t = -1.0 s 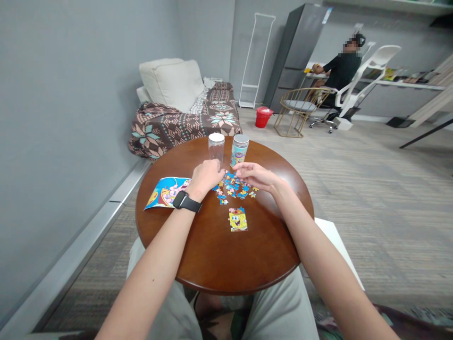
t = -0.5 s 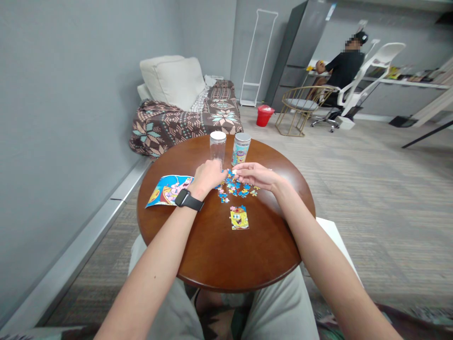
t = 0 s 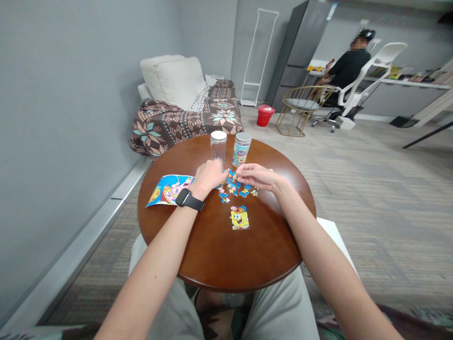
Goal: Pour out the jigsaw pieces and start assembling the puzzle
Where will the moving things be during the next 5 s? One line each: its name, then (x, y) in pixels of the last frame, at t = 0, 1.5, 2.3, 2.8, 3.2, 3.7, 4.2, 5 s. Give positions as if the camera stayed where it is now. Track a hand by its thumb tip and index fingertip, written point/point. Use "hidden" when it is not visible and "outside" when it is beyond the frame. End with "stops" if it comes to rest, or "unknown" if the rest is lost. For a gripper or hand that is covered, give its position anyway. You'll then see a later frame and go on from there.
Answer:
left hand: (226, 171)/(221, 173) (226, 171)/(221, 173) (226, 172)/(221, 173) (226, 173)/(221, 173) (226, 173)/(221, 174) (227, 173)/(221, 175) (226, 174)/(221, 175) (211, 172)/(214, 174)
right hand: (236, 176)/(238, 174) (236, 178)/(236, 172) (237, 176)/(234, 173) (236, 176)/(237, 173) (238, 181)/(235, 174) (239, 187)/(235, 177) (245, 176)/(240, 169) (278, 168)/(273, 164)

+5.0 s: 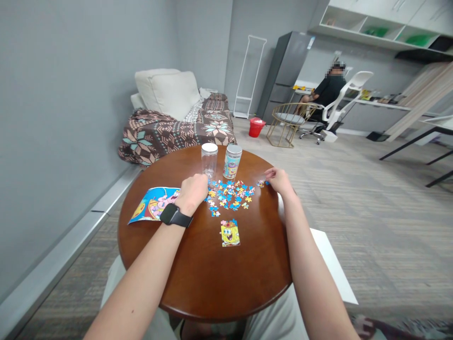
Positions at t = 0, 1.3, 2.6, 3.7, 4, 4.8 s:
left hand: (202, 184)/(205, 187) (207, 187)/(209, 191) (214, 194)/(211, 192) (219, 201)/(216, 199) (221, 189)/(218, 190) (231, 192)/(223, 190)
right hand: (269, 180)/(264, 176) (248, 185)/(238, 182) (244, 187)/(238, 185) (229, 195)/(229, 194) (234, 193)/(232, 191) (235, 196)/(233, 192)

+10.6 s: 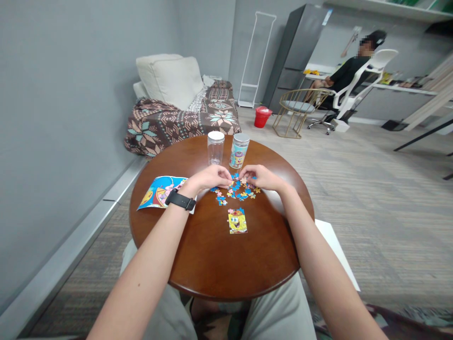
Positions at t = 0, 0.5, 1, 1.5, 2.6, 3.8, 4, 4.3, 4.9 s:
right hand: (250, 182)/(240, 180) (241, 181)/(240, 181) (240, 180)/(239, 185) (246, 182)/(237, 181) (244, 184)/(238, 179) (242, 180)/(240, 180) stops

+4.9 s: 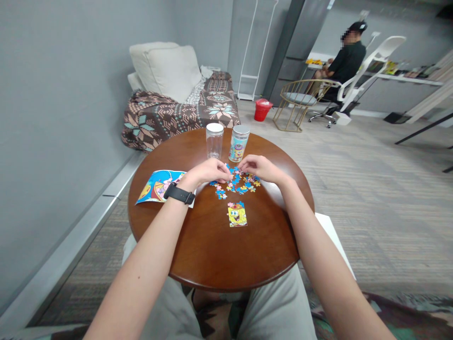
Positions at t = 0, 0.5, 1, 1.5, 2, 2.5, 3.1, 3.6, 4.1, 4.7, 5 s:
small blue jigsaw piece: hidden hidden hidden hidden (241, 167) (257, 162) hidden hidden hidden hidden hidden
left hand: (236, 181)/(230, 178) (232, 181)/(230, 178) (232, 181)/(231, 176) (230, 184)/(230, 174) (212, 170)/(211, 165) (217, 173)/(221, 169) (218, 169)/(226, 170) (222, 172)/(229, 174) (214, 169)/(223, 171) (216, 173)/(230, 172) (217, 172)/(231, 172)
right hand: (243, 172)/(239, 171) (246, 173)/(239, 172) (241, 173)/(239, 175) (246, 173)/(238, 172) (249, 167)/(241, 167) (260, 160)/(252, 161) (252, 165)/(245, 164) (255, 161)/(249, 160) (247, 168)/(243, 167) (267, 163)/(259, 161) (267, 163)/(259, 161)

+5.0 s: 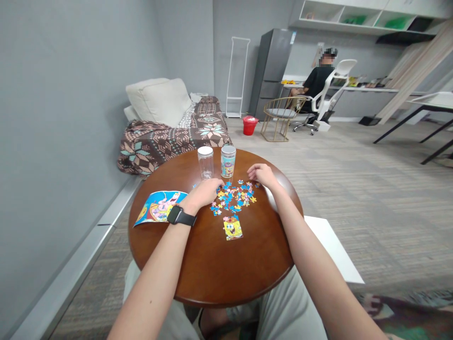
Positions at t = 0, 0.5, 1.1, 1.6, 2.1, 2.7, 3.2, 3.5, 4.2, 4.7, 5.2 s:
left hand: (212, 190)/(224, 188) (204, 186)/(208, 186) (199, 185)/(201, 185) (198, 183)/(198, 184) (204, 185)/(208, 185) (208, 186)/(211, 186) (223, 202)/(223, 194) (224, 200)/(221, 195) (217, 194)/(217, 197) (220, 190)/(220, 192) (219, 189)/(223, 191)
right hand: (256, 176)/(249, 174) (256, 177)/(249, 176) (248, 180)/(240, 180) (249, 181)/(239, 181) (248, 181)/(238, 181) (245, 181)/(237, 182) (232, 192)/(231, 188) (229, 200)/(227, 193) (226, 203)/(227, 196) (229, 192)/(228, 192) (229, 190)/(228, 192)

